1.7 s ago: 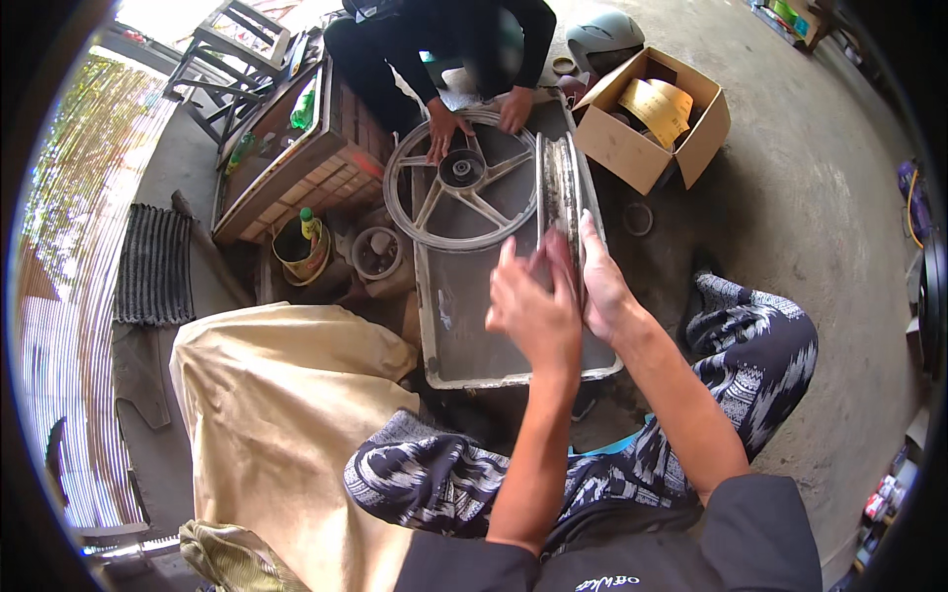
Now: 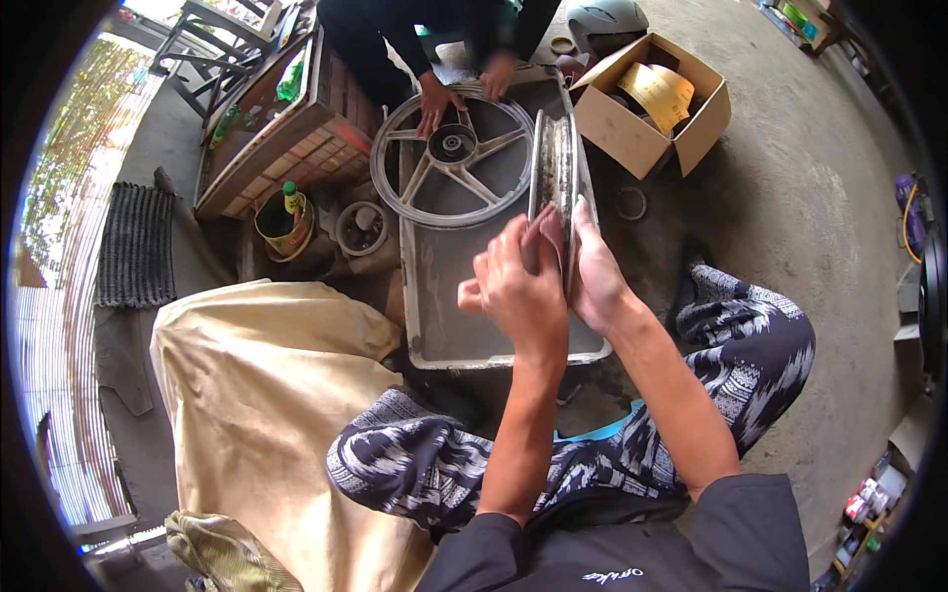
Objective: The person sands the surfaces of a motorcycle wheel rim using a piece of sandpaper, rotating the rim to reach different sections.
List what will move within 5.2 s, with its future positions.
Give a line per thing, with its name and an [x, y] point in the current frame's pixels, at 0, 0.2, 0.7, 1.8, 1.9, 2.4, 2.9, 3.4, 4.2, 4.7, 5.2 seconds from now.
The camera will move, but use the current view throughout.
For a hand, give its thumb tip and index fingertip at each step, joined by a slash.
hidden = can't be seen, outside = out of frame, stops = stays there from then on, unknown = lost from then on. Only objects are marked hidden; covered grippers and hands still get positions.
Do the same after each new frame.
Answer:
silver motorcycle wheel rim: [557, 200] [547, 227] [529, 227] [536, 228] [535, 231] [544, 231] [547, 221] [548, 221] [553, 213] [581, 218] [588, 245]
folded reddish-brown sandpaper: [545, 234] [534, 283] [508, 258] [512, 220] [529, 291] [542, 296] [543, 301] [543, 291] [539, 252] [568, 259] [580, 315]
left hand: [543, 245]/[521, 226] [532, 288]/[516, 273] [510, 257]/[491, 244] [509, 199]/[482, 192] [524, 280]/[498, 271] [544, 283]/[515, 276] [545, 289]/[515, 281] [545, 278]/[497, 264] [532, 251]/[520, 244] [563, 266]/[554, 255] [570, 319]/[561, 303]
right hand: [583, 203]/[534, 219] [573, 209]/[529, 230] [552, 209]/[502, 228] [557, 201]/[498, 214] [556, 196]/[511, 210] [573, 194]/[529, 206] [574, 192]/[532, 206] [570, 191]/[533, 199] [591, 207]/[560, 216] [559, 312]/[540, 303] [579, 305]/[556, 318]

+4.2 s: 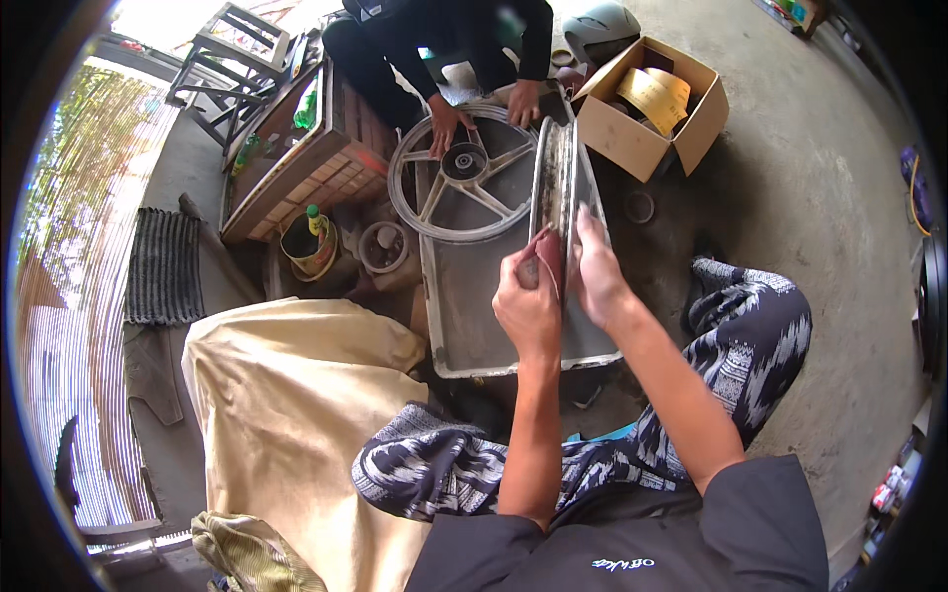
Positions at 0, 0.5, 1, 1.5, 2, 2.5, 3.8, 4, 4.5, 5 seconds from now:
silver motorcycle wheel rim: [557, 219] [584, 222] [592, 247] [540, 260] [514, 261] [520, 268] [560, 240] [556, 261] [542, 260] [527, 265]
folded reddish-brown sandpaper: [545, 256] [573, 261] [588, 314] [544, 314] [516, 315] [529, 340] [531, 260] [551, 340] [535, 325] [521, 331]
left hand: [538, 256]/[528, 250] [568, 267]/[560, 258] [579, 318]/[569, 303] [541, 318]/[533, 301] [508, 315]/[509, 304] [523, 343]/[517, 329] [527, 273]/[501, 258] [547, 334]/[529, 320] [531, 323]/[521, 306] [513, 338]/[502, 316]
right hand: [592, 211]/[565, 221] [571, 313]/[553, 306] [587, 305]/[566, 319] [558, 303]/[534, 318] [564, 324]/[547, 329] [555, 279]/[561, 252] [574, 278]/[573, 254] [579, 278]/[578, 255] [573, 280]/[575, 256] [564, 281]/[565, 256]

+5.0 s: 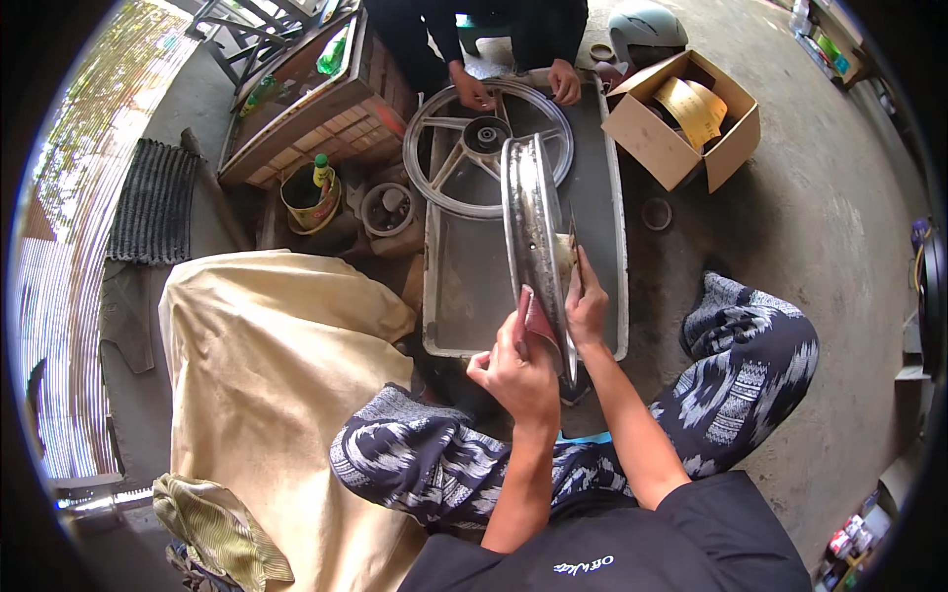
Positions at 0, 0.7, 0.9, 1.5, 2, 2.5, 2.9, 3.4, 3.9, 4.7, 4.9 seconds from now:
silver motorcycle wheel rim: [539, 252] [546, 243] [549, 233] [572, 247] [583, 250] [578, 250] [582, 248] [574, 250] stops
folded reddish-brown sandpaper: [533, 318] [526, 244] [541, 266] [570, 314] [575, 324] [578, 325] [580, 322] [572, 331] [569, 328] [575, 300] [570, 318]
left hand: [524, 325]/[516, 299] [523, 254]/[484, 232] [533, 280]/[489, 257] [564, 313]/[500, 285] [571, 319]/[519, 286] [575, 323]/[542, 295] [567, 324]/[567, 314] [561, 331]/[565, 325] [560, 323]/[561, 320] [575, 301]/[541, 276] [568, 306]/[527, 284]
right hand: [574, 274]/[579, 249] [576, 275]/[580, 249] [581, 273]/[585, 248] [591, 275]/[594, 254] [595, 278]/[596, 260] [594, 277]/[596, 258] [643, 217]/[618, 207] [608, 169]/[560, 194] [600, 175]/[542, 225] [608, 168]/[553, 210] [606, 169]/[551, 210]

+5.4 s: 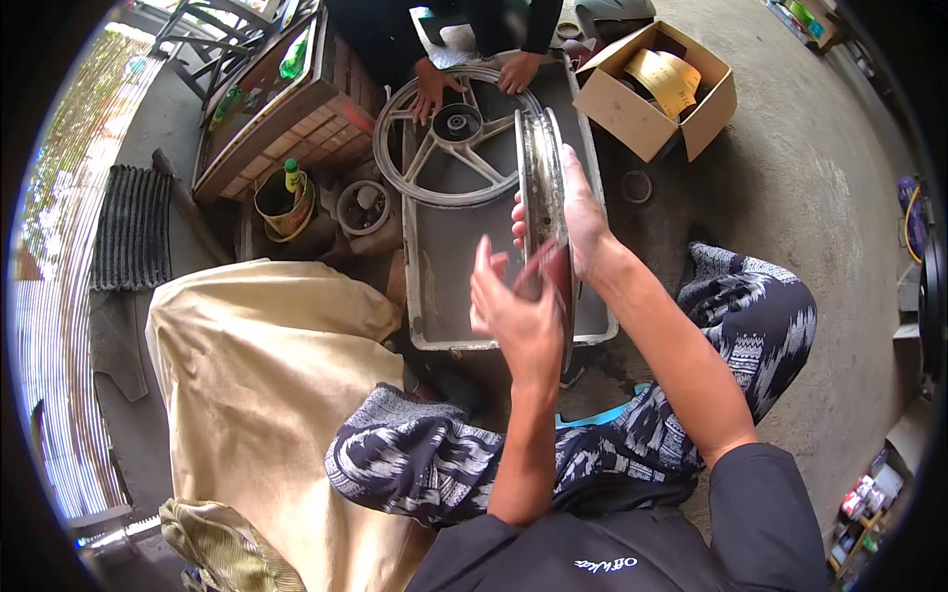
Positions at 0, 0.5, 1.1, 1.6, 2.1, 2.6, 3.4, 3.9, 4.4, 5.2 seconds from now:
silver motorcycle wheel rim: [544, 225] [531, 197] [546, 196] [543, 205] [542, 191] [527, 196] [528, 226] [517, 220] [515, 228] [519, 229]
folded reddish-brown sandpaper: [548, 266] [532, 232] [544, 229] [544, 241] [537, 221] [525, 227] [513, 189] [511, 241] [494, 194] [520, 288]
left hand: [539, 271]/[485, 242] [535, 244]/[474, 213] [546, 236]/[476, 211] [547, 251]/[489, 219] [532, 231]/[497, 203] [521, 221]/[497, 217] [503, 183]/[478, 175] [511, 238]/[487, 238] [494, 197]/[473, 201] [520, 276]/[497, 282]
right hand: [574, 144]/[517, 193] [564, 152]/[507, 203] [573, 156]/[516, 188] [569, 159]/[518, 178] [568, 160]/[514, 177] [550, 158]/[502, 179] [532, 169]/[484, 181] [538, 168]/[495, 192] [528, 170]/[476, 185] [543, 155]/[497, 167]

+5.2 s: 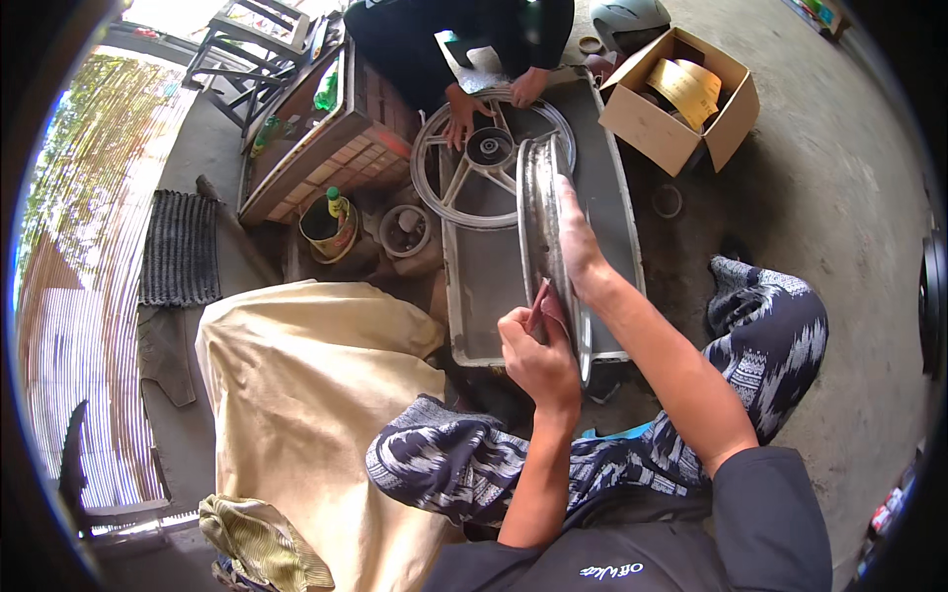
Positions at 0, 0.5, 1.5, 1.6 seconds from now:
folded reddish-brown sandpaper: [547, 308] [530, 294] [530, 247] [523, 230]
left hand: [547, 297]/[526, 303] [535, 287]/[511, 294] [536, 243]/[503, 253] [532, 231]/[499, 241]

